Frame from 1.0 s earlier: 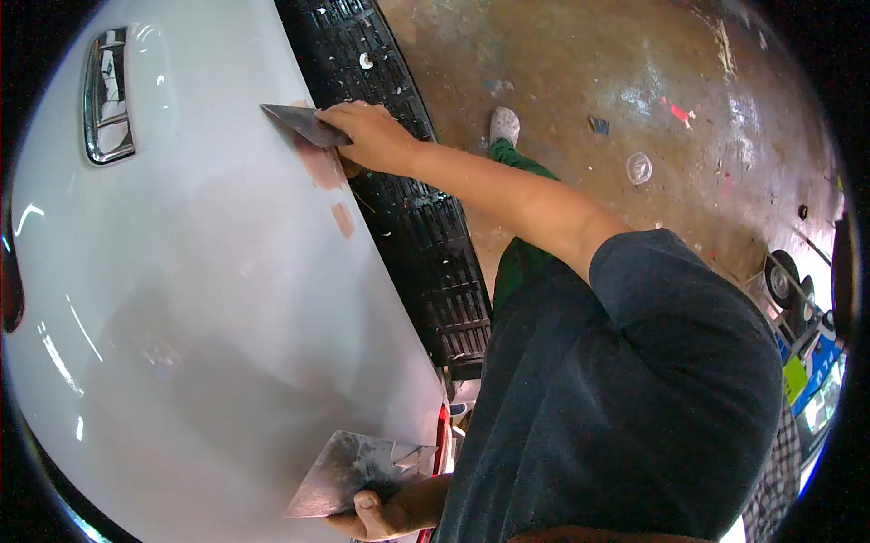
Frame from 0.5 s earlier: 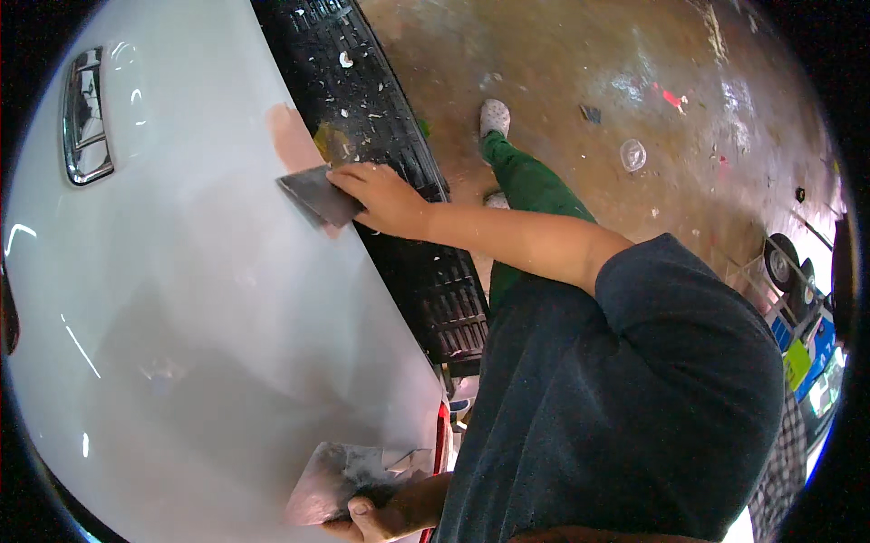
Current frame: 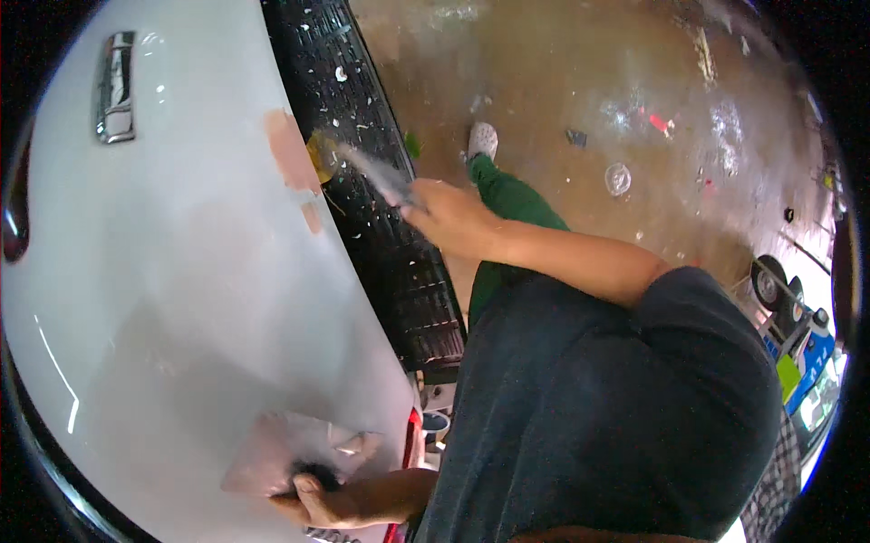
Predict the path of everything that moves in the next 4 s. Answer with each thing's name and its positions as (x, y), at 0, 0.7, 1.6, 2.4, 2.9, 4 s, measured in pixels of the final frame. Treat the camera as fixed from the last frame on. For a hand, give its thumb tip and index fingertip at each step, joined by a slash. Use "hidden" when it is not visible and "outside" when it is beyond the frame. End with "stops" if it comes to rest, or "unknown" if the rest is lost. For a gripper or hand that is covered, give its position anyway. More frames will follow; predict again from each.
clean metal putty spreader: (378, 175) (795, 194) (671, 26) (351, 104) (326, 108) (412, 163)
metal plate with filler smear: (296, 456) (540, 110) (560, 121) (421, 280) (418, 279) (430, 231)
left hand: (275, 472)/(228, 461) (509, 139)/(487, 89) (561, 143)/(515, 123) (418, 297)/(399, 287) (410, 294)/(395, 288) (421, 248)/(409, 239)
right hand: (411, 204)/(407, 188) (766, 196)/(794, 166) (687, 40)/(671, 28) (356, 90)/(355, 93) (328, 92)/(328, 93) (414, 136)/(392, 130)

